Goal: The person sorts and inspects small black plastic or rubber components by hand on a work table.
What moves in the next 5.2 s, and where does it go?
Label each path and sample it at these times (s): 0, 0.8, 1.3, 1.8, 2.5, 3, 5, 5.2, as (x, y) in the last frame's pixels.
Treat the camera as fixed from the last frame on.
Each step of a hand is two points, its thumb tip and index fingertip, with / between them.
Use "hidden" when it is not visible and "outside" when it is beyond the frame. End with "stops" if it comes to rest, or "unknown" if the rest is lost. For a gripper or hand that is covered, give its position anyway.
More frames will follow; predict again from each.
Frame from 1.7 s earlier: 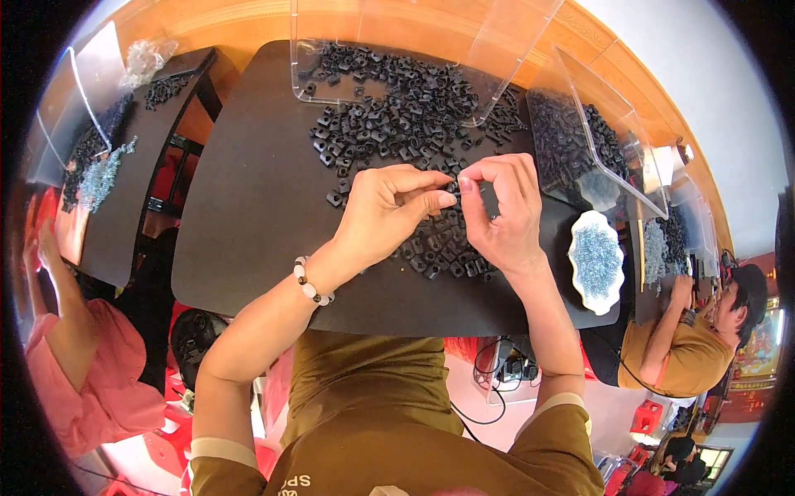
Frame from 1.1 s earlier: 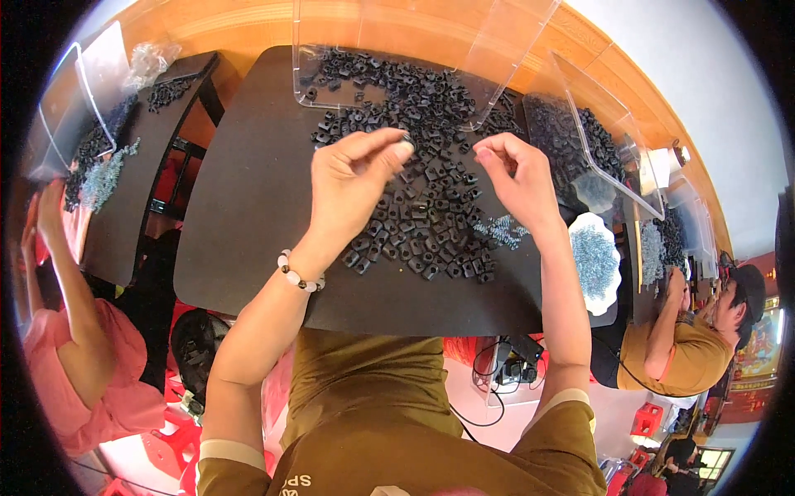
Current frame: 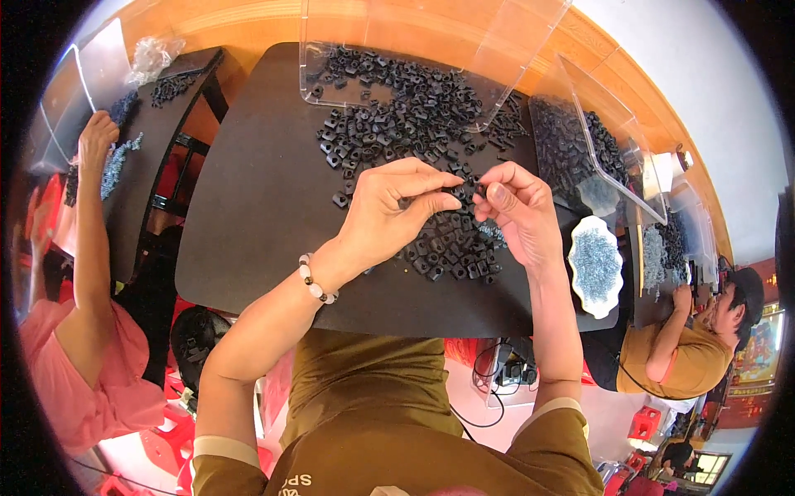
small black plastic housing: (461, 191) (459, 211) (451, 211) (454, 195) (452, 201) (452, 198) hidden hidden
small black plastic insert: (479, 190) (467, 211) hidden hidden hidden hidden hidden hidden
left hand: (450, 204)/(456, 183) (442, 218)/(459, 203) (431, 212)/(451, 202) (448, 204)/(456, 185) (444, 211)/(454, 190) (449, 212)/(453, 187) (422, 176)/(427, 164) (438, 198)/(444, 171)
right hand: (490, 187)/(479, 179) (468, 208)/(474, 212) (453, 207)/(461, 213) (485, 179)/(451, 185) (478, 192)/(434, 196) (467, 192)/(465, 194) (463, 159)/(464, 157) (452, 183)/(453, 183)

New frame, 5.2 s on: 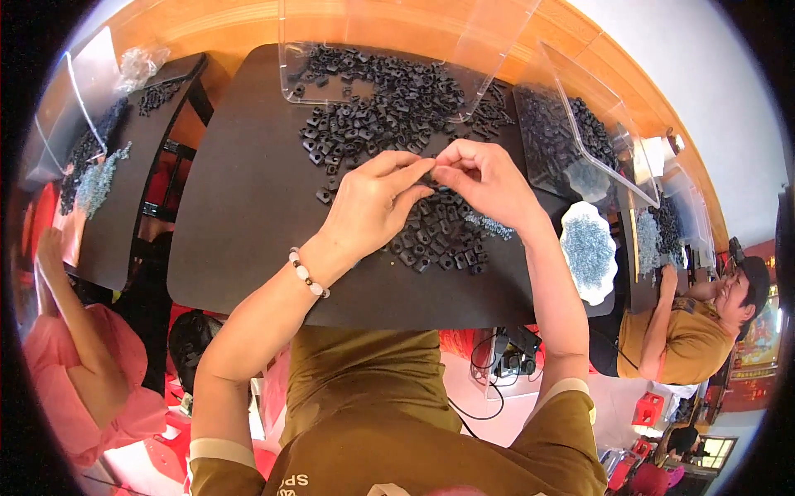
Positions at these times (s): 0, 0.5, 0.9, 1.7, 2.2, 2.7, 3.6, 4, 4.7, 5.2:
small black plastic housing: (429, 179) (419, 175) (420, 181) (443, 198) (444, 207) (431, 177) (411, 151) (430, 171) (432, 180) (434, 183)
small metal spring: hidden hidden (508, 230) (472, 207) (452, 206) hidden hidden hidden hidden hidden
small black plastic insert: hidden hidden hidden hidden hidden hidden (427, 138) (452, 169) (444, 179) (445, 182)
left hand: (422, 189)/(427, 161) (422, 187)/(422, 168) (420, 191)/(421, 172) (436, 208)/(441, 192) (441, 215)/(449, 200) (427, 190)/(430, 173) (409, 164)/(410, 147) (427, 184)/(430, 163) (421, 188)/(432, 172) (422, 191)/(434, 174)
right hand: (436, 173)/(437, 173) (511, 195)/(512, 191) (519, 235)/(518, 228) (487, 214)/(487, 211) (459, 212)/(464, 209) (461, 152)/(461, 152) (433, 138)/(439, 134) (457, 168)/(455, 161) (447, 180)/(451, 179) (449, 181)/(452, 185)

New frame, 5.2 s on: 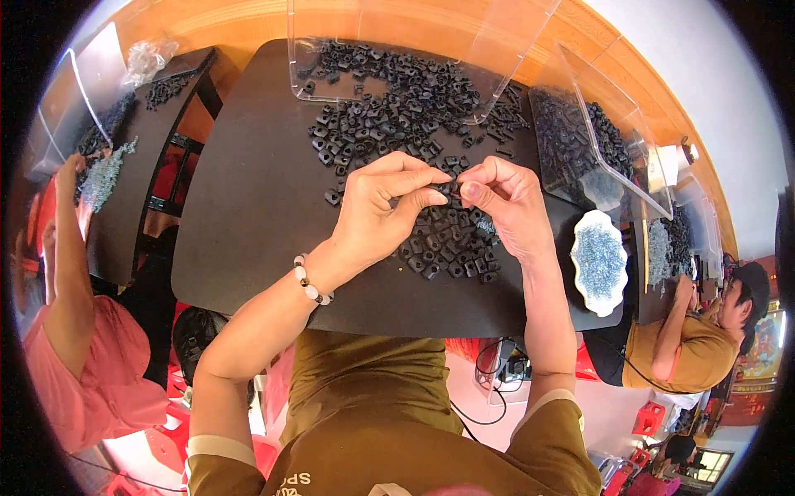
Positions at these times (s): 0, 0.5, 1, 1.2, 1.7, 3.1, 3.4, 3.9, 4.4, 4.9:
small black plastic housing: (446, 188) (445, 184) (442, 194) (443, 197) (442, 198) (445, 195) (445, 196) (457, 191) (454, 173) (452, 173)
left hand: (434, 196)/(446, 179) (435, 193)/(445, 177) (417, 197)/(443, 182) (419, 200)/(444, 185) (417, 199)/(443, 186) (433, 203)/(449, 178) (421, 203)/(449, 180) (440, 199)/(457, 178) (440, 182)/(444, 167) (441, 181)/(444, 173)
right hand: (462, 187)/(465, 190) (459, 188)/(463, 190) (449, 192)/(456, 198) (450, 194)/(457, 200) (448, 192)/(454, 199) (467, 189)/(424, 187) (465, 187)/(424, 187) (473, 188)/(439, 184) (466, 168)/(443, 166) (463, 171)/(462, 168)

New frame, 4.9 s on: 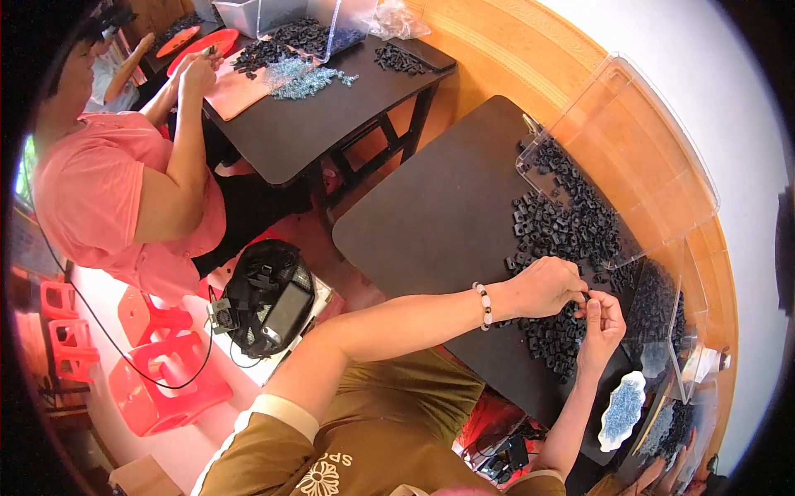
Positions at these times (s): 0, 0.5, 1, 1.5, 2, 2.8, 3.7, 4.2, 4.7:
small black plastic housing: (585, 296) (585, 298) (583, 301) (581, 305) (576, 306) stops
left hand: (575, 297)/(580, 293) (577, 306)/(581, 297) (570, 305)/(582, 296) (572, 307)/(585, 299) (560, 300)/(578, 298) (558, 308)/(576, 302) (564, 306)/(581, 304) stops
right hand: (593, 299)/(591, 296) (596, 303)/(594, 300) (607, 308)/(597, 305) (597, 306)/(589, 315) (587, 304)/(582, 316) (583, 305)/(578, 320) (593, 310)/(584, 324) (589, 312)/(581, 322) (598, 311)/(568, 298)

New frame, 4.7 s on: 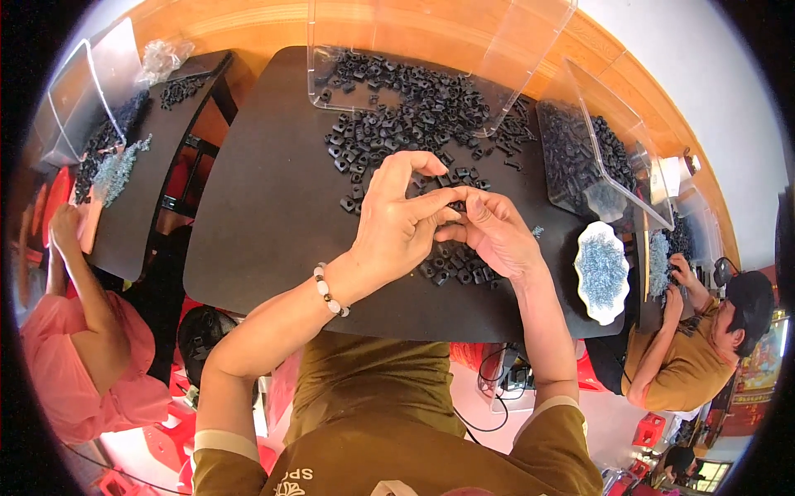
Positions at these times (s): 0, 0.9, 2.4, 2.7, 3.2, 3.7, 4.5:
small black plastic housing: (457, 206) (458, 188) hidden hidden hidden hidden hidden
small black plastic housing: hidden hidden hidden (481, 183) (472, 191) (439, 178) (437, 174)
left hand: (439, 213)/(458, 194) (451, 209)/(456, 178) (428, 186)/(441, 172) (435, 193)/(449, 179) (460, 206)/(463, 182) (439, 179)/(444, 175) (429, 176)/(437, 166)
right hand: (477, 194)/(437, 199) (509, 173)/(471, 177) (499, 187)/(496, 179) (490, 189)/(489, 180) (477, 190)/(468, 188) (504, 198)/(502, 190) (513, 217)/(516, 214)

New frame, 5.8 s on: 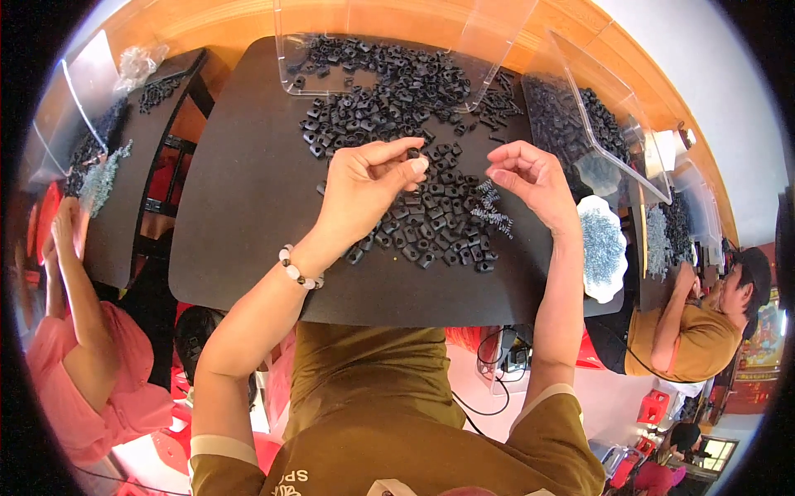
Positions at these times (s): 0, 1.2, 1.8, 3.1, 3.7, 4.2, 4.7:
small black plastic housing: (414, 154) (432, 173) (441, 181) (368, 106) (385, 115) (423, 144) (435, 162)
small black plastic insert: hidden hidden hidden hidden (408, 130) (447, 146) (447, 160)
left hand: (420, 166)/(422, 145) (428, 182)/(439, 141) (442, 190)/(449, 166) (370, 114)/(370, 105) (383, 126)/(384, 116) (418, 156)/(420, 140) (425, 175)/(435, 152)
right hand: (491, 177)/(492, 165) (444, 185)/(439, 162) (446, 190)/(446, 173) (429, 146)/(429, 141) (412, 138)/(415, 133) (454, 143)/(439, 136) (454, 161)/(450, 155)

